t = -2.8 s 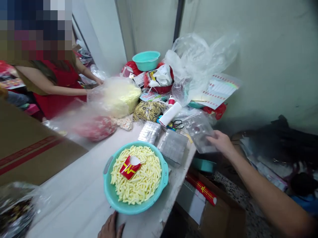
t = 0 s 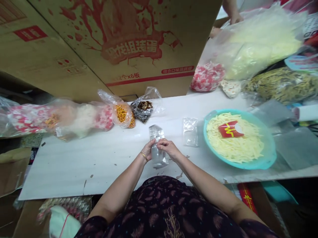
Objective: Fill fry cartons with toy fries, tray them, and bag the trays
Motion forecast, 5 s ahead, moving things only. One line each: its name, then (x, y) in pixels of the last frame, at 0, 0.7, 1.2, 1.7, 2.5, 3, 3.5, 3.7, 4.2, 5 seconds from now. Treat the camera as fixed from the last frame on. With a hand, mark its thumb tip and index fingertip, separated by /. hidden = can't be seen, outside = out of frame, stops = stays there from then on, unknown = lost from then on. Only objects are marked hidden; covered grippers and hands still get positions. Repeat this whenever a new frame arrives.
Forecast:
stack of clear plastic trays: (158, 147) (157, 140) (155, 140) (153, 139) (136, 144) (130, 152) (104, 159) stops
small stack of clear plastic trays: hidden hidden hidden hidden hidden (149, 141) (143, 146) (133, 148) (143, 154) (161, 166)
clear plastic tray: (190, 132) (190, 132) (191, 129) (182, 130) (182, 130) (182, 130) (182, 130) (182, 130) (180, 128) (183, 136)
clear plastic tray: hidden hidden hidden hidden hidden hidden hidden (144, 145) (150, 138) (150, 138)
right hand: (158, 145)/(158, 145) (162, 140)/(162, 142) (181, 134)/(182, 128) (166, 137)/(165, 134) (147, 138)/(147, 140) (154, 140)/(154, 142) (146, 143)/(146, 145) (151, 141)/(151, 143) (173, 132)/(172, 128) (160, 157)/(159, 157)

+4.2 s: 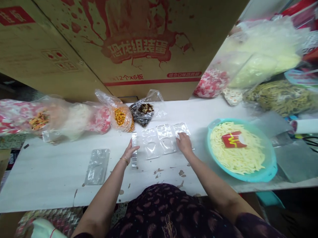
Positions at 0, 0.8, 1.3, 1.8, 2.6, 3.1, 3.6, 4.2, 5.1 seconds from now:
stack of clear plastic trays: (97, 167) (97, 167) (97, 167) (97, 167) (97, 167) (97, 167) (97, 167) (100, 165) (132, 186)
small stack of clear plastic trays: (143, 164) (164, 179) (179, 188) (174, 188) hidden hidden hidden hidden hidden
clear plastic tray: (182, 136) (184, 143) stops
clear plastic tray: hidden hidden hidden hidden (173, 189) (183, 177) (186, 172) (185, 175) (185, 175)
clear plastic tray: hidden hidden hidden hidden hidden (163, 180) (169, 175) stops
right hand: (175, 139)/(174, 134) (163, 169)/(161, 168) (178, 185)/(176, 181) (172, 186)/(171, 182) (186, 189)/(186, 189) (192, 179)/(191, 179) (187, 180)/(185, 167) (189, 197)/(187, 186) (130, 199)/(133, 187)

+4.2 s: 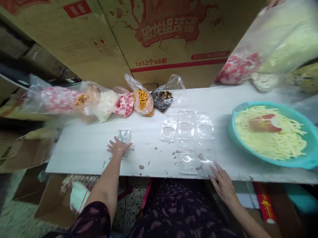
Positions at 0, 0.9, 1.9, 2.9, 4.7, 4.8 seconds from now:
stack of clear plastic trays: (123, 142) (155, 156) (138, 155) hidden (121, 148) (122, 148)
clear plastic tray: hidden hidden hidden (152, 162) (148, 131) (148, 131)
left hand: (131, 144)/(114, 138) (152, 153)/(160, 156) (139, 149)/(146, 154) unknown
right hand: (210, 175)/(208, 164) (155, 164)/(156, 156) (138, 157)/(139, 153) (161, 164)/(161, 167) (154, 131)/(153, 129) (148, 136)/(148, 132)

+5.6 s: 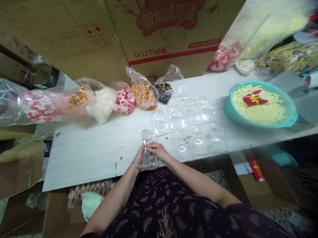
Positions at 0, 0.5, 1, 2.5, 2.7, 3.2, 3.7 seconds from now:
stack of clear plastic trays: (149, 149) (151, 153) (145, 155) (147, 151) (147, 151) (142, 150) hidden
left hand: (145, 144)/(153, 146) (149, 149)/(154, 148) (147, 153)/(143, 146) (141, 145)/(151, 146) (142, 145)/(152, 146) (141, 147)/(137, 141) (112, 152)/(106, 148)
right hand: (146, 150)/(146, 149) (149, 154)/(149, 154) (170, 153)/(168, 153) (144, 150)/(143, 151) (145, 150)/(145, 151) (142, 149)/(141, 152) (143, 127)/(142, 130)

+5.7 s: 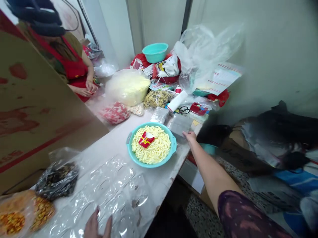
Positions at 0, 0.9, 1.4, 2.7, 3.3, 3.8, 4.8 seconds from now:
thick stack of clear plastic trays: (180, 126) (202, 140) (154, 188) hidden hidden hidden hidden
right hand: (183, 131)/(186, 132) (210, 148)/(206, 147) (168, 191)/(163, 187) unknown

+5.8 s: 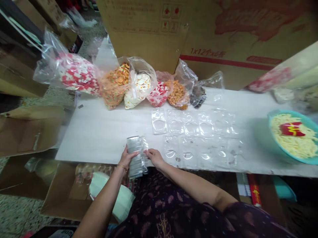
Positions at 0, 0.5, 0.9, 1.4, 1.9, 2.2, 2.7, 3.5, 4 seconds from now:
thick stack of clear plastic trays: (137, 157) (129, 157) (129, 157) (134, 156) (129, 151) (117, 150) (110, 155) (122, 151) (129, 151)
clear plastic tray: (146, 152) (154, 150) stops
clear plastic tray: hidden hidden hidden hidden hidden (134, 143) (141, 122) stops
left hand: (137, 152)/(133, 146) (132, 153)/(130, 148) (132, 153)/(131, 150) (132, 152)/(134, 151) (131, 146)/(128, 141) (119, 146)/(117, 142) (112, 150)/(111, 148) (121, 146)/(120, 146) (126, 147)/(127, 146)
right hand: (145, 152)/(145, 155) (164, 150)/(162, 148) (151, 158)/(152, 152) (134, 154)/(134, 153) (132, 147)/(134, 148) (134, 137)/(135, 137) (147, 119)/(145, 119) (118, 148)/(119, 146) (126, 148)/(126, 146)

